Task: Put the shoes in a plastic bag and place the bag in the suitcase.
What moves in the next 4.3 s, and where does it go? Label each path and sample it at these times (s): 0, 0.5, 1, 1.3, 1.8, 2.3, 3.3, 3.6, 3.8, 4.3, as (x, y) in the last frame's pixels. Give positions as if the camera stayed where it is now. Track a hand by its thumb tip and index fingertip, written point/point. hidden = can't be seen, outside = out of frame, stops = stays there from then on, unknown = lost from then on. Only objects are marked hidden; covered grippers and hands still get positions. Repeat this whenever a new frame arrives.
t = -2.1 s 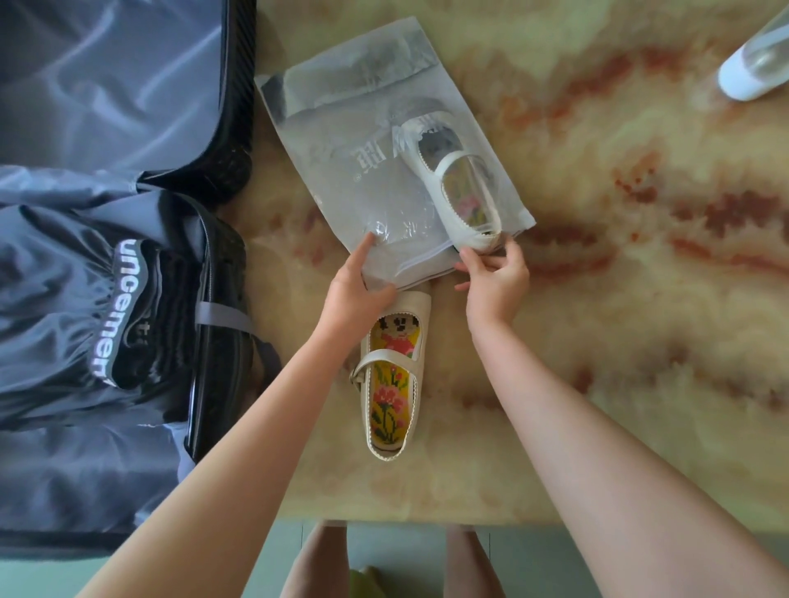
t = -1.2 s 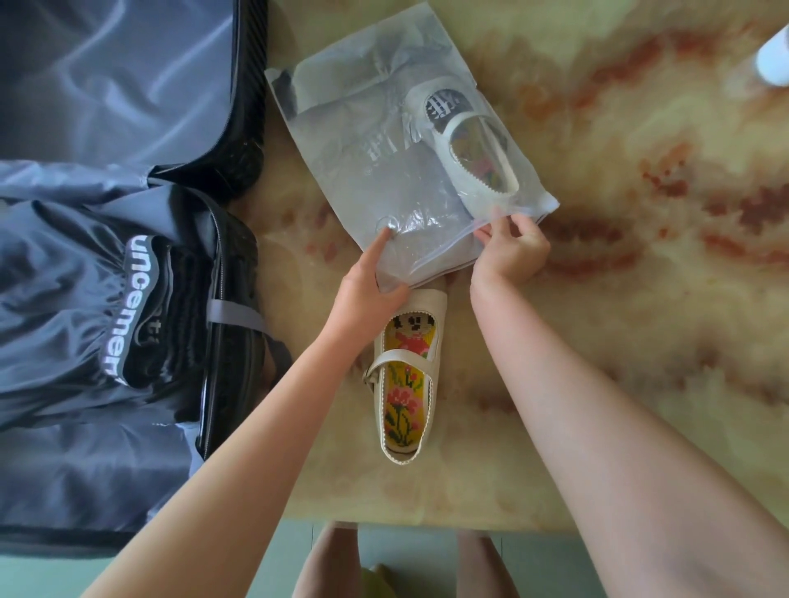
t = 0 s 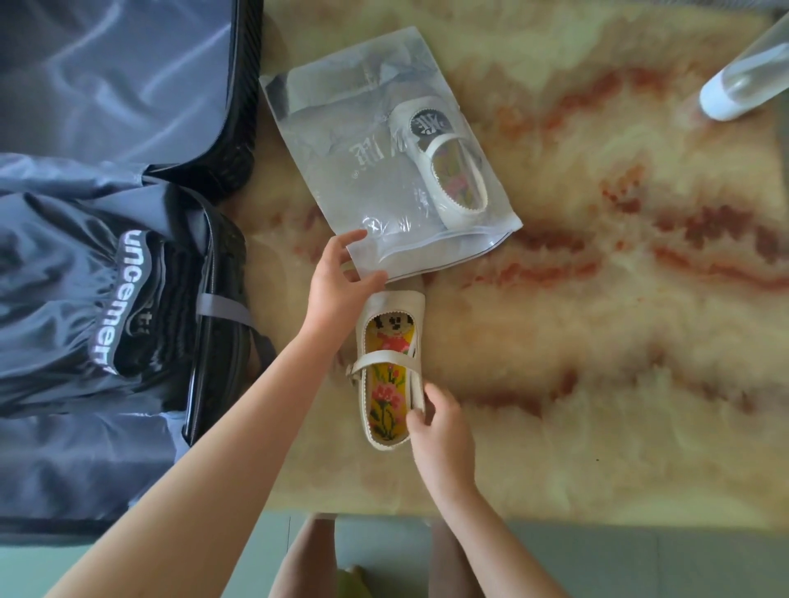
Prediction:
cream child's shoe with floral insole: (391, 364) (464, 356) (426, 280) (407, 269) (408, 262) (378, 204) (365, 189) (367, 184) (380, 305) (380, 305)
left hand: (385, 270)/(365, 230) (377, 274)/(362, 237) (373, 282)/(361, 243) (369, 277)/(358, 273) (370, 271)/(361, 278) (370, 268)/(360, 275) (365, 268)/(359, 264) (363, 276)/(359, 274) (366, 277)/(360, 272) (356, 271)/(335, 273)
right hand: (416, 407)/(409, 387) (521, 398)/(503, 372) (476, 311)/(453, 291) (435, 292)/(443, 268) (413, 330)/(446, 303) (382, 271)/(418, 248) (382, 262)/(397, 253) (391, 265)/(405, 245) (400, 271)/(411, 249) (525, 268)/(522, 268)

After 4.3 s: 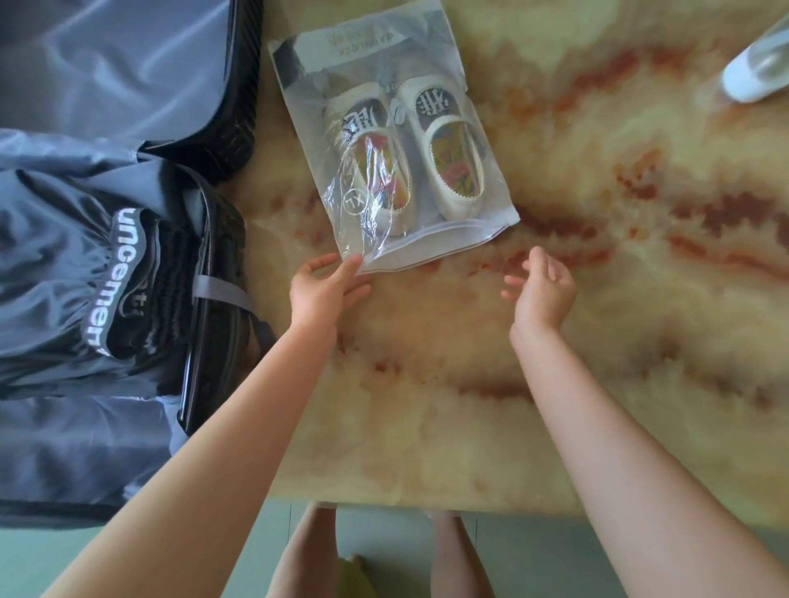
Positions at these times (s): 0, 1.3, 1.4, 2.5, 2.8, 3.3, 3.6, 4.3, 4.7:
translucent plastic zip bag: (391, 138) (409, 272) (409, 272) (410, 268) (414, 274) (418, 280) (417, 281) (420, 288) (421, 290)
cream child's shoe with floral insole: (444, 142) (444, 142) (444, 142) (444, 142) (444, 142) (444, 142) (444, 142) (444, 142) (470, 301)
cream child's shoe with floral insole: (372, 158) (372, 158) (372, 158) (372, 158) (372, 158) (372, 158) (372, 158) (372, 158) (392, 303)
left hand: (358, 256)/(337, 258) (334, 421)/(343, 421) (353, 442)/(362, 440) (497, 413)/(487, 416) (489, 411)/(479, 414) (453, 413)/(443, 415) (442, 414)/(431, 414) (406, 414)/(399, 414) (342, 412)/(338, 413)
right hand: (534, 255)/(531, 255) (476, 404)/(475, 405) (487, 406)/(484, 409) (492, 399)/(486, 409) (510, 402)/(504, 410) (517, 400)/(512, 407) (519, 408)/(499, 424) (455, 414)/(457, 415) (470, 411)/(475, 411)

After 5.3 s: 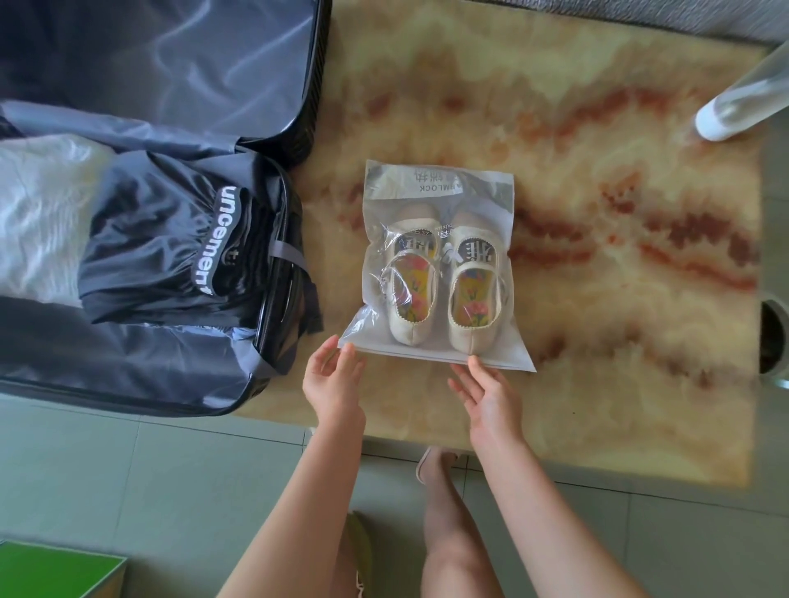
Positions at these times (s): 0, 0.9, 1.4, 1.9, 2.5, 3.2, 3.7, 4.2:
translucent plastic zip bag: (438, 265) (446, 218) (454, 203) (456, 213) (500, 233) (533, 284) (575, 266) (562, 302)
cream child's shoe with floral insole: (473, 284) (500, 229) (507, 179) (508, 194) (524, 212) (525, 214) (540, 224) (555, 255)
cream child's shoe with floral insole: (412, 276) (417, 223) (417, 175) (418, 190) (439, 237) (486, 301) (527, 304) (542, 323)
left hand: (347, 346)/(337, 339) (332, 246)/(324, 225) (318, 174)/(311, 140) (342, 189)/(310, 170) (428, 265)/(368, 236) (483, 212)/(484, 193) (515, 190)/(503, 169) (495, 276)/(485, 259)
right hand: (465, 362)/(469, 361) (502, 274)/(498, 258) (538, 198)/(538, 197) (536, 223)/(531, 224) (510, 259)/(511, 236) (593, 259)/(617, 193) (651, 251)/(646, 214) (646, 297)/(655, 262)

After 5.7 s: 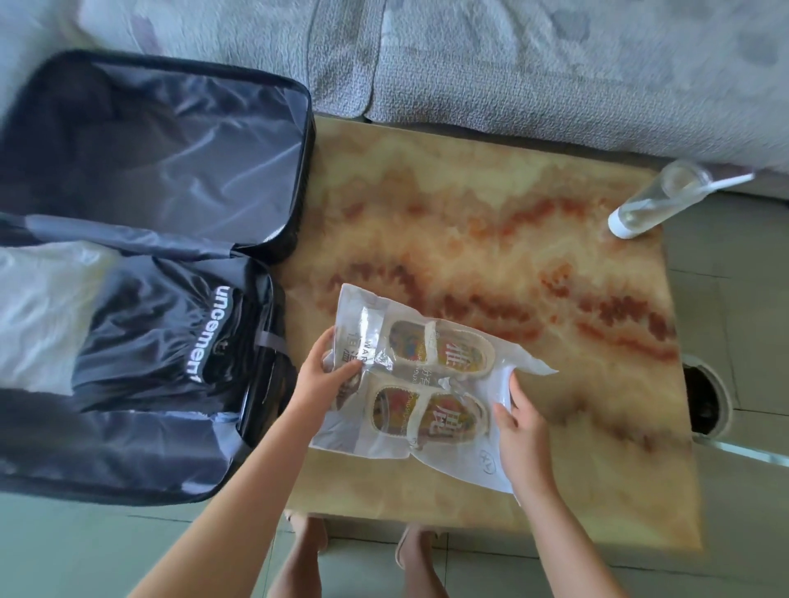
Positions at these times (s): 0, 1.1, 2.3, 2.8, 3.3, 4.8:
translucent plastic zip bag: (425, 388) (63, 386) (97, 402) (93, 399) (83, 401) (87, 397)
cream child's shoe with floral insole: (428, 346) (87, 345) (82, 370) stops
cream child's shoe with floral insole: (417, 414) (72, 433) (82, 434) stops
left hand: (362, 362)/(344, 328) outside outside outside (37, 405)/outside (139, 353)/(138, 318)
right hand: (500, 404)/(512, 372) (137, 414)/(157, 366) (159, 442)/(169, 434) (164, 446)/(189, 422) (128, 458)/(139, 351) (198, 373)/(211, 328)

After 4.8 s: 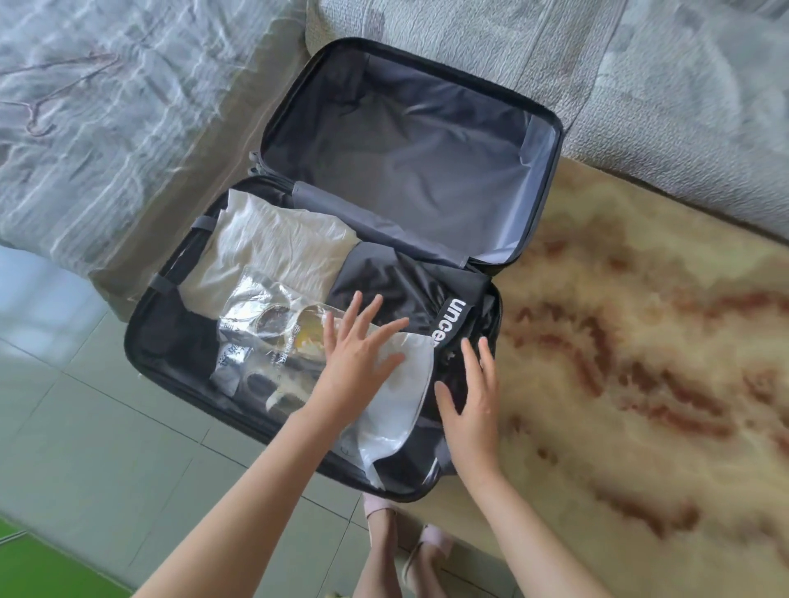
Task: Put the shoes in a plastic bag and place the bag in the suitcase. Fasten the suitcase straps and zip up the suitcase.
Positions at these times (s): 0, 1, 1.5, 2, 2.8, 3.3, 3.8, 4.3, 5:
gray suitcase strap with buckle: hidden (477, 456) (538, 404) (551, 395) (567, 388) (556, 394) (571, 397) (568, 388) (597, 379)
left hand: (403, 348)/(407, 314) (471, 391)/(489, 379) (528, 439)/(529, 411) (551, 415)/(535, 425) (536, 409)/(552, 416) (546, 383)/(536, 367) (537, 387)/(542, 353) (558, 380)/(561, 366) (581, 381)/(570, 367)
right hand: (440, 381)/(463, 342) (477, 440)/(468, 438) (536, 418)/(545, 406) (530, 448)/(555, 415) (556, 397)/(558, 381) (558, 403)/(568, 397) (569, 399)/(565, 398) (581, 393)/(566, 381) (617, 378)/(609, 374)

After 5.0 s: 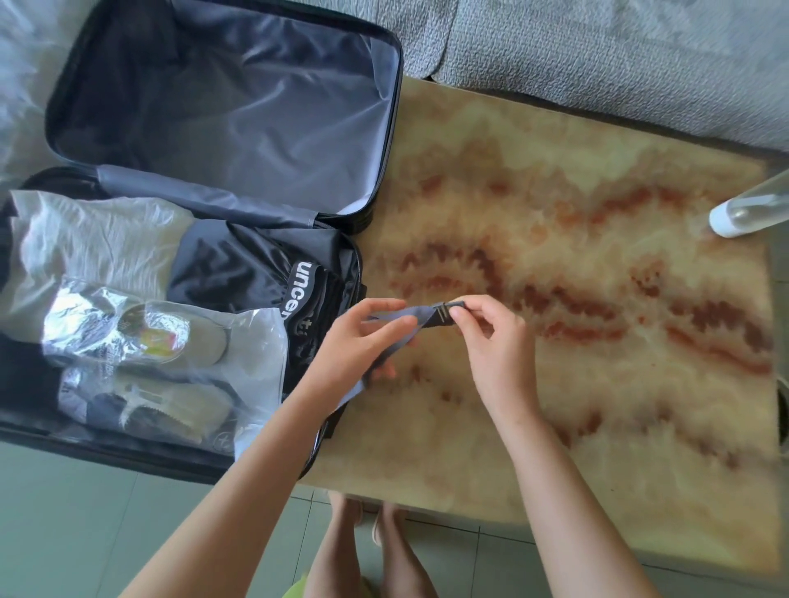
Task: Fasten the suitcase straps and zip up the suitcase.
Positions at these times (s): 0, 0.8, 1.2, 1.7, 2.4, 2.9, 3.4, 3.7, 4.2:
gray suitcase strap with buckle: (432, 316) (419, 293) (380, 285) (334, 302) (253, 319) (68, 297) (28, 295) (29, 301) (51, 297)
left hand: (413, 321)/(409, 308) (427, 322)/(424, 275) (399, 289)/(385, 257) (325, 282)/(330, 274) (240, 303)/(237, 293) outside outside outside outside/(16, 290)
right hand: (457, 309)/(448, 307) (440, 268)/(434, 273) (382, 287)/(375, 261) (333, 289)/(329, 287) (231, 310)/(239, 311) (37, 262)/(33, 258) (13, 283)/(10, 282) (32, 299)/(16, 294) (52, 295)/(44, 290)

